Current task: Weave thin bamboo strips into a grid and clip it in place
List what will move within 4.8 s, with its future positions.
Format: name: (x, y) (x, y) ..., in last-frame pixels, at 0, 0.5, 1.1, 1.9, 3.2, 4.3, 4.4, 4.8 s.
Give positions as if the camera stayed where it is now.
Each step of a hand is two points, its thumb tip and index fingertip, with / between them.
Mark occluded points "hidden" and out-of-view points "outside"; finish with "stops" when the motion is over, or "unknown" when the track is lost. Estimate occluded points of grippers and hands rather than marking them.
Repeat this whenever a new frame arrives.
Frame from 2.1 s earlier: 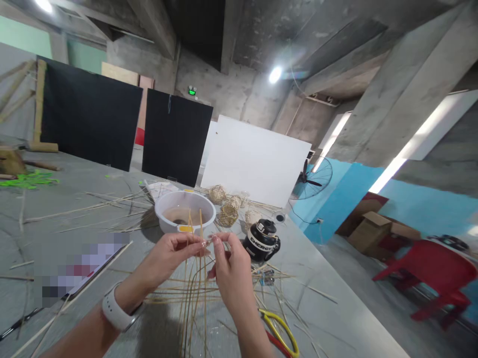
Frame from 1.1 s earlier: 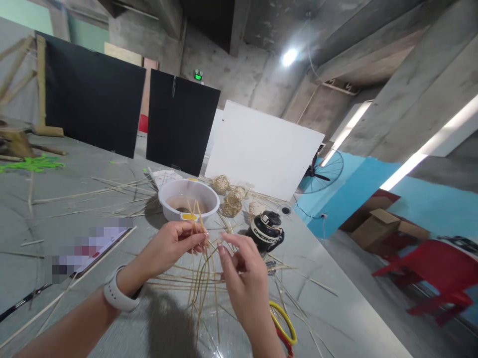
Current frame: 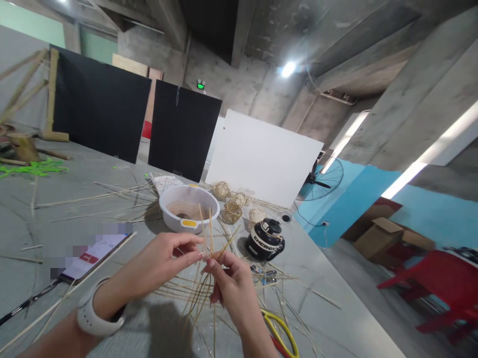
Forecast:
left hand: (207, 252)/(209, 243) (204, 253)/(204, 267) (198, 253)/(200, 265) (198, 246)/(200, 250) (208, 240)/(204, 246) (210, 247)/(203, 257) (210, 247)/(204, 256) (213, 253)/(205, 262)
right hand: (205, 256)/(207, 271) (204, 259)/(203, 273) (203, 261)/(205, 279) (209, 254)/(204, 272) (211, 254)/(209, 272) (204, 264)/(203, 282) (213, 257)/(208, 266) (210, 245)/(206, 251)

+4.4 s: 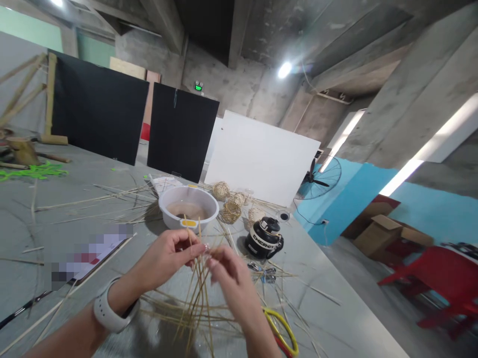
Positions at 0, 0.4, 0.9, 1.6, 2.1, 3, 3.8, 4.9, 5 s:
woven grid of thin bamboo strips: (203, 262) (204, 259) (199, 268) (199, 290) (198, 296) (189, 317) (196, 312) (227, 311) (232, 307)
left hand: (208, 245)/(202, 254) (211, 250)/(204, 259) (203, 252)/(196, 262) (202, 262)/(195, 271) (202, 276)/(196, 282) (197, 277)/(191, 284) (201, 277)/(195, 284) (208, 302)/(200, 262) (213, 319)/(208, 286)
right hand: (211, 254)/(206, 263) (208, 242)/(204, 248) (212, 240)/(209, 254) (216, 262)/(203, 266) (203, 280)/(204, 286) (193, 309)/(198, 320) (200, 309)/(206, 316) (234, 290)/(229, 303) (241, 288)/(235, 299)

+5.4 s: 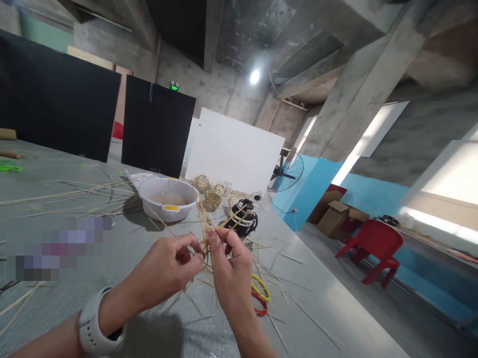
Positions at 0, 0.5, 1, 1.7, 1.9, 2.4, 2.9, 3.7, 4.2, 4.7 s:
woven grid of thin bamboo strips: (208, 249) (204, 250) (205, 250) (198, 250) (205, 252) (212, 252) (214, 255) (219, 252) (218, 252) (214, 254)
left hand: (204, 254)/(202, 260) (203, 257)/(198, 267) (197, 258)/(195, 268) (197, 232)/(193, 242) (193, 234)/(188, 244) (207, 275)/(208, 249) (206, 271)/(213, 257) (210, 268)/(214, 265) (214, 271)/(219, 262) (213, 274)/(216, 265)
right hand: (211, 232)/(206, 240) (211, 234)/(205, 242) (211, 236)/(204, 243) (202, 237)/(198, 253) (208, 237)/(206, 252) (214, 232)/(211, 246) (215, 231)/(213, 242) (221, 229)/(220, 241) (219, 231)/(219, 244) (216, 233)/(215, 245)

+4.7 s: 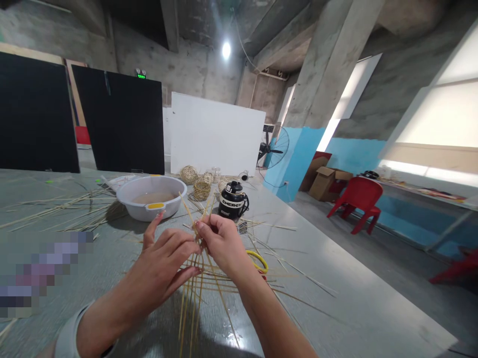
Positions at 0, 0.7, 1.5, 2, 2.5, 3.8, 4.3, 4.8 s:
woven grid of thin bamboo strips: (199, 244) (182, 251) (188, 256) (194, 253) (200, 249) stops
left hand: (200, 263)/(202, 254) (172, 228)/(173, 234) (158, 243)/(148, 258) (178, 277)/(189, 261) (194, 276)/(202, 260) (200, 268)/(197, 270) (202, 269)/(205, 253) (184, 245)/(188, 245)
right hand: (198, 222)/(198, 234) (176, 234)/(187, 248) (186, 236)/(191, 252) (190, 233)/(194, 249) (195, 230)/(199, 244) (194, 231)/(198, 243) (198, 227)/(203, 239) (195, 229)/(202, 244)

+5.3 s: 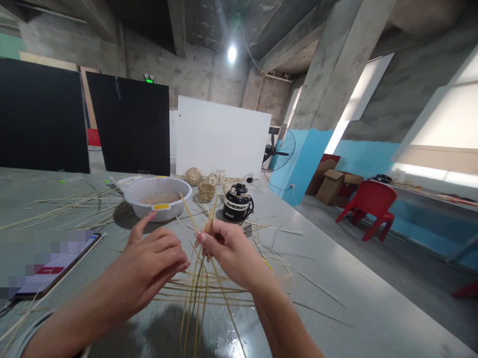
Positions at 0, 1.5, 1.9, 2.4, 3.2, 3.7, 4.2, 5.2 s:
woven grid of thin bamboo strips: (202, 250) (208, 242) (203, 248) (188, 280) (164, 293) (158, 307) (160, 310) (161, 310)
left hand: (184, 260)/(185, 271) (181, 250)/(177, 229) (189, 245)/(196, 219) (177, 268)/(169, 284) (143, 281)/(144, 296) (139, 316)/(137, 284) (153, 320)/(156, 298) (152, 320)/(158, 299)
right hand: (199, 234)/(205, 250) (202, 223)/(209, 238) (195, 235)/(209, 251) (183, 240)/(183, 250) (169, 297)/(189, 262) (164, 311)/(175, 283) (168, 312)/(176, 285) (175, 296)/(177, 299)

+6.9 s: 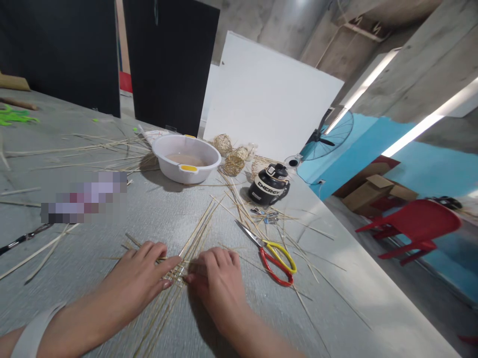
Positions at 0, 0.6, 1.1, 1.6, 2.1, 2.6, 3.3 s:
blue binder clip: (269, 220) (269, 220) (269, 220) (267, 220) (294, 208) (218, 242) (210, 246)
right hand: (190, 271)/(196, 268) (193, 272)/(195, 272) (268, 218)/(263, 220) (272, 217)/(274, 216) (301, 203)/(301, 210) (221, 233)/(224, 239) (213, 235)/(217, 236)

